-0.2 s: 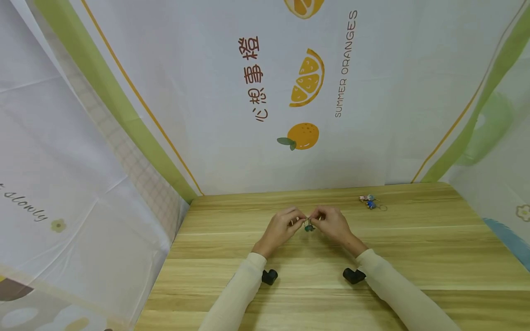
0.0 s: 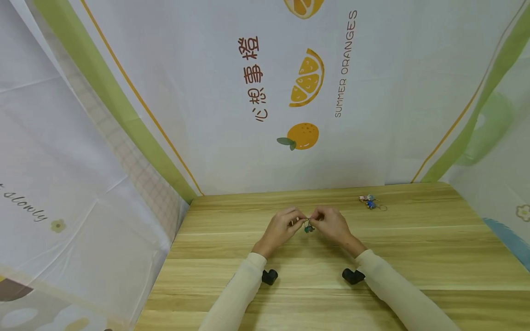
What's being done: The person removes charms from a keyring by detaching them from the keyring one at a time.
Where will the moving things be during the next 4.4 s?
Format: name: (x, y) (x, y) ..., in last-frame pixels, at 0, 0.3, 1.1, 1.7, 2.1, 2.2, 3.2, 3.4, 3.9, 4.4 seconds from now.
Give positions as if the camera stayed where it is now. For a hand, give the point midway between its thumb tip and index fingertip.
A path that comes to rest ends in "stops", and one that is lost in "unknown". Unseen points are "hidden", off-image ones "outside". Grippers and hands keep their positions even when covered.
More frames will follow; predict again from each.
green charm: (309, 228) (308, 229) (309, 234) (309, 232) (312, 226) (314, 226) (338, 219) (341, 218) (355, 215) (359, 214)
metal keyring with key: (306, 222) (305, 223) (302, 223) (301, 222) (299, 220) (297, 219) (287, 215) (286, 215) (281, 211) (277, 212)
left hand: (303, 222) (301, 220) (300, 220) (298, 218) (296, 217) (295, 215) (282, 210) (280, 209) (273, 206) (270, 208)
right hand: (307, 222) (305, 220) (305, 224) (306, 221) (309, 219) (312, 217) (336, 208) (342, 206) (355, 203) (361, 203)

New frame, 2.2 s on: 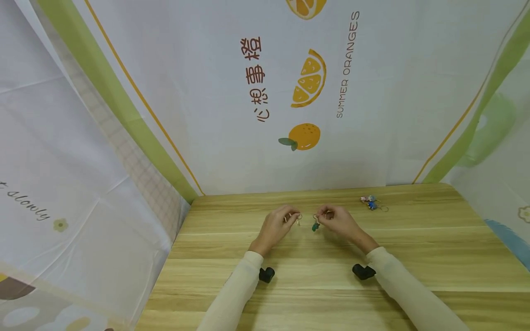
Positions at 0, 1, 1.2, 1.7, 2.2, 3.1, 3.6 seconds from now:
green charm: (316, 226) (339, 219) (342, 218) (356, 215) (360, 215) (369, 219) (373, 217)
metal keyring with key: (298, 220) (288, 216) (287, 216) (282, 212) (278, 212) (275, 214) (271, 213)
left hand: (296, 216) (283, 210) (281, 210) (275, 207) (271, 209) (268, 211) (264, 213)
right hand: (314, 217) (337, 209) (343, 207) (356, 203) (362, 203) (377, 208) (384, 206)

